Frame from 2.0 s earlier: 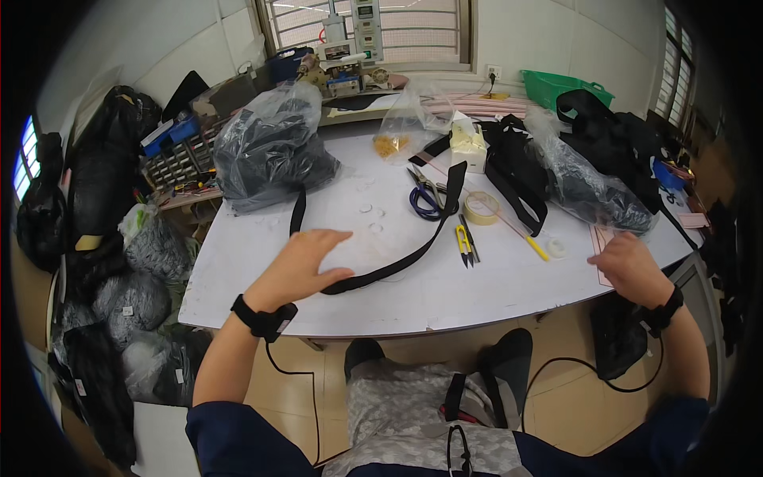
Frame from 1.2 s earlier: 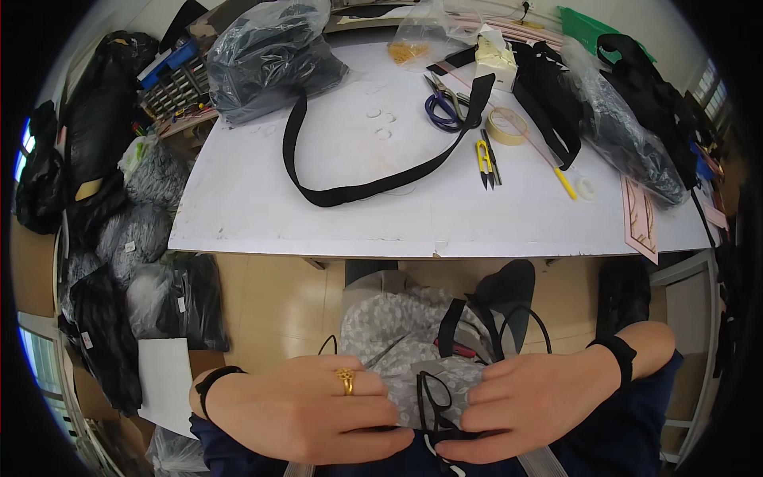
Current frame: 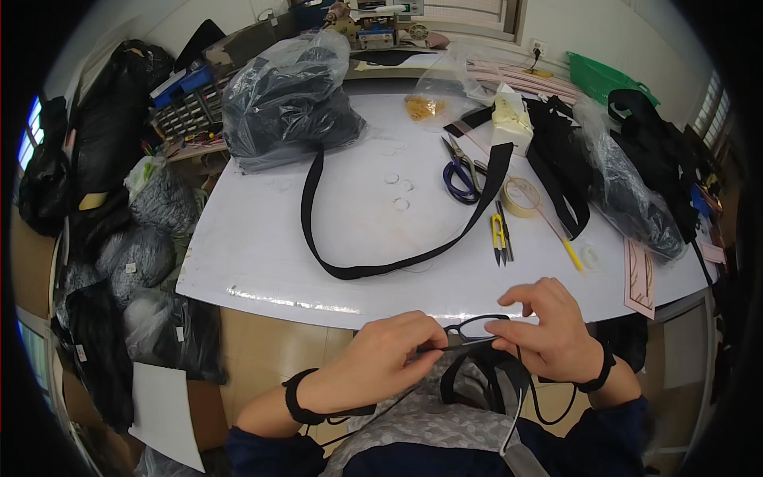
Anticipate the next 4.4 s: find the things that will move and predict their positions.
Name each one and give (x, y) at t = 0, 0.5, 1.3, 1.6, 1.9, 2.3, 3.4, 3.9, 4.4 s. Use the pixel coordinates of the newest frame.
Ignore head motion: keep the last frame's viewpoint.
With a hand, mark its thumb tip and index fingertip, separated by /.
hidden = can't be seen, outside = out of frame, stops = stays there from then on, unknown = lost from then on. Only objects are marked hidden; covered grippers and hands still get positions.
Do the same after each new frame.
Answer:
black fabric strap: (370, 271) (370, 271) (370, 271) (370, 271) (370, 271) (370, 271) (402, 283) (406, 276) (406, 276)
black-framed eyeglasses: (459, 330) (427, 345) (542, 358) hidden hidden hidden hidden hidden hidden
left hand: (436, 354)/(444, 343) (385, 341)/(391, 330) outside unknown
right hand: (495, 346)/(497, 329) (478, 337)/(467, 325) (600, 402)/(597, 380) (632, 437)/(632, 440) unknown

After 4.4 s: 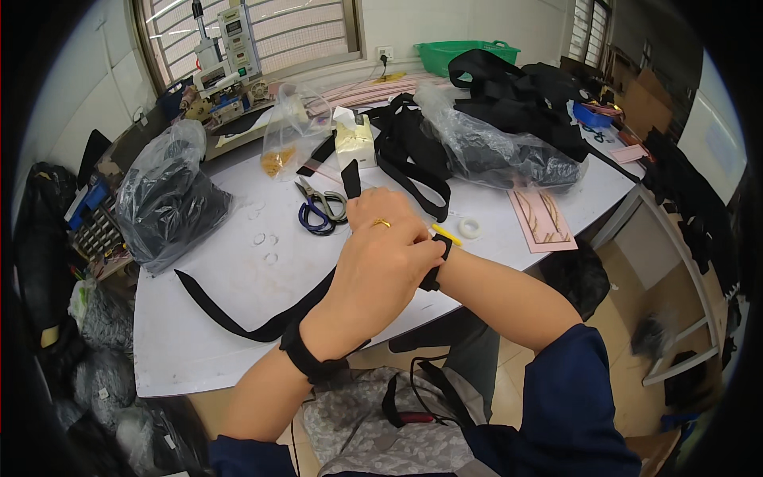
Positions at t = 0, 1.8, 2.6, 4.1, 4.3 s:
left hand: (430, 260)/(435, 243) (466, 297)/(472, 288) (489, 301)/(483, 292) (494, 352)/(505, 342) (517, 344)/(527, 328)
right hand: (365, 216)/(369, 211) (362, 143)/(364, 155) (364, 203)/(368, 200) (664, 213)/(678, 274) (613, 205)/(647, 285)

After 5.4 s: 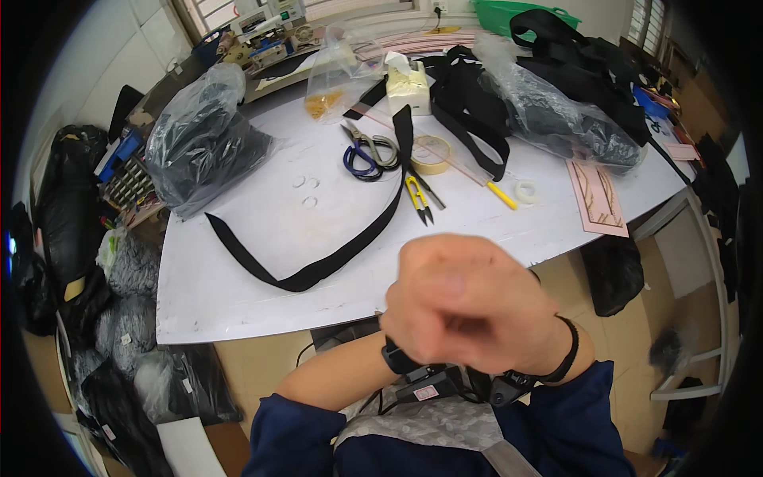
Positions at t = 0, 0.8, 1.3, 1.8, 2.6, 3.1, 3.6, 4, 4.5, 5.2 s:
left hand: (512, 318)/(515, 317) (513, 305)/(519, 297) (528, 311)/(539, 297) (485, 284)/(473, 280) (389, 120)/(405, 133) (337, 91)/(340, 101) (364, 68)/(364, 84) (410, 112)/(421, 131) (607, 341)/(584, 350) (547, 295)/(529, 304)
right hand: (429, 269)/(416, 335) outside/(375, 467) outside/(378, 470) (385, 335)/(377, 298) (404, 301)/(411, 249) (344, 321)/(341, 291) (335, 345)/(343, 312) (376, 344)/(384, 320) (363, 360)/(348, 348) (360, 374)/(343, 355)

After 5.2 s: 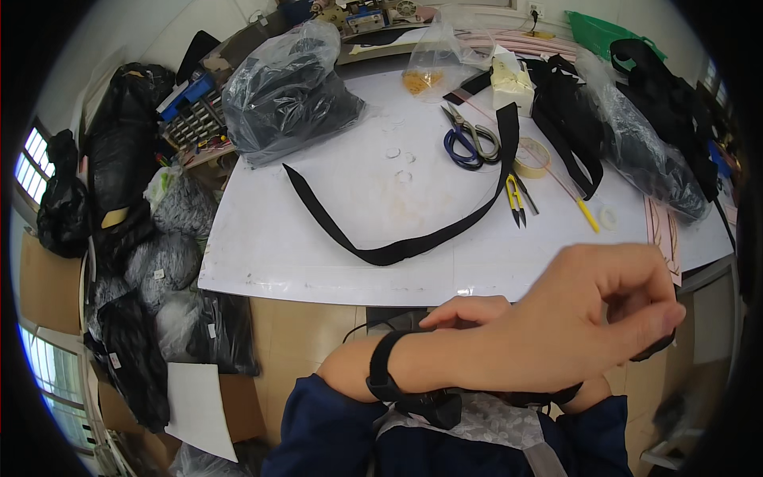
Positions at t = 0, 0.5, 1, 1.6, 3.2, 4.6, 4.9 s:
black fabric strap: (405, 248) (405, 248) (405, 248) (405, 248) (405, 248) (428, 271) (425, 272)
slim grey utility knife: (527, 196) (527, 196) (527, 196) (527, 196) (527, 196) (535, 235) (480, 250)
left hand: (668, 316)/(650, 322) (399, 116)/(506, 173) (131, 237)/(141, 301) (222, 183)/(237, 210) (269, 378)/(243, 339) (406, 266)/(403, 266) (411, 269)/(407, 268)
right hand: (438, 361)/(425, 338) (429, 359)/(417, 344) (402, 324)/(389, 317) (418, 310)/(393, 288) (665, 256)/(655, 264) (558, 265)/(554, 258) (510, 269)/(507, 265)

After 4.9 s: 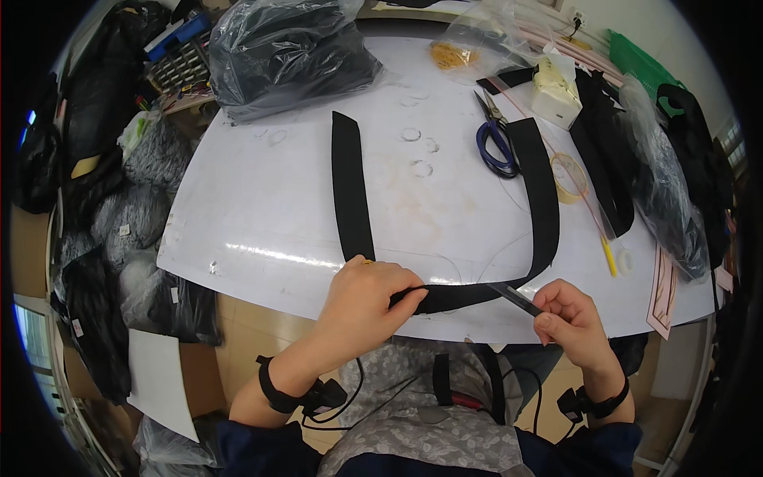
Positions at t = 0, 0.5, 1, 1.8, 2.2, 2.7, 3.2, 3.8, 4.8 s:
black fabric strap: (436, 298) (460, 303) (476, 316) (454, 290) (475, 336) (533, 309) (536, 284) (478, 280) (483, 315)
slim grey utility knife: (521, 302) (484, 260) (511, 272) (517, 251) (487, 331) (581, 325) (626, 300) (542, 274) (499, 323)
left hand: (421, 294)/(415, 290) (442, 331)/(451, 318) (451, 348)/(469, 328) (433, 291)/(436, 272) (458, 219)/(475, 207) (373, 136)/(356, 92) (348, 148)/(335, 101) (276, 254)/(278, 277) (448, 333)/(467, 294)
right hand: (536, 315)/(531, 308) (500, 284)/(486, 291) (525, 296)/(513, 300) (532, 275)/(511, 272) (501, 347)/(486, 343) (590, 335)/(580, 332) (633, 318)/(624, 313) (569, 283)/(564, 280) (520, 343)/(513, 321)

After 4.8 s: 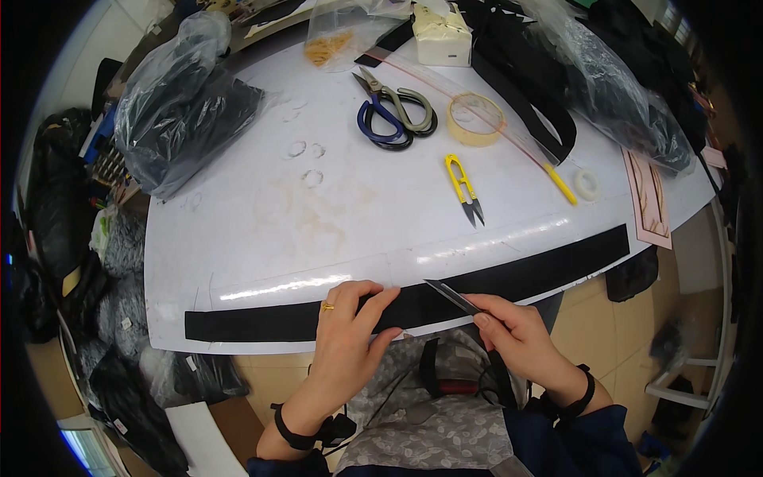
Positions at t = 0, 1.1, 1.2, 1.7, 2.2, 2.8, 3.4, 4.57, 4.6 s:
black fabric strap: (417, 305) (431, 306) (421, 308) (462, 297) (465, 304) (473, 308) (433, 325) (410, 323) (410, 324)
slim grey utility knife: (457, 299) (496, 299) (488, 303) (513, 285) (522, 283) (502, 301) (475, 327) (532, 172) (532, 175)
left hand: (393, 331)/(393, 289) (388, 317)/(399, 296) (385, 320)/(391, 302) (404, 306)/(404, 270) (274, 281)/(241, 246) (401, 315)/(401, 269) (379, 291)/(402, 276) (367, 347)/(388, 328) (366, 351)/(388, 333)
right hand: (477, 319)/(464, 297) (504, 317)/(495, 305) (500, 325)/(490, 312) (509, 300)/(510, 291) (511, 299)/(516, 294) (495, 309)/(501, 295) (472, 351)/(475, 329) (520, 189)/(504, 176) (522, 186)/(508, 175)

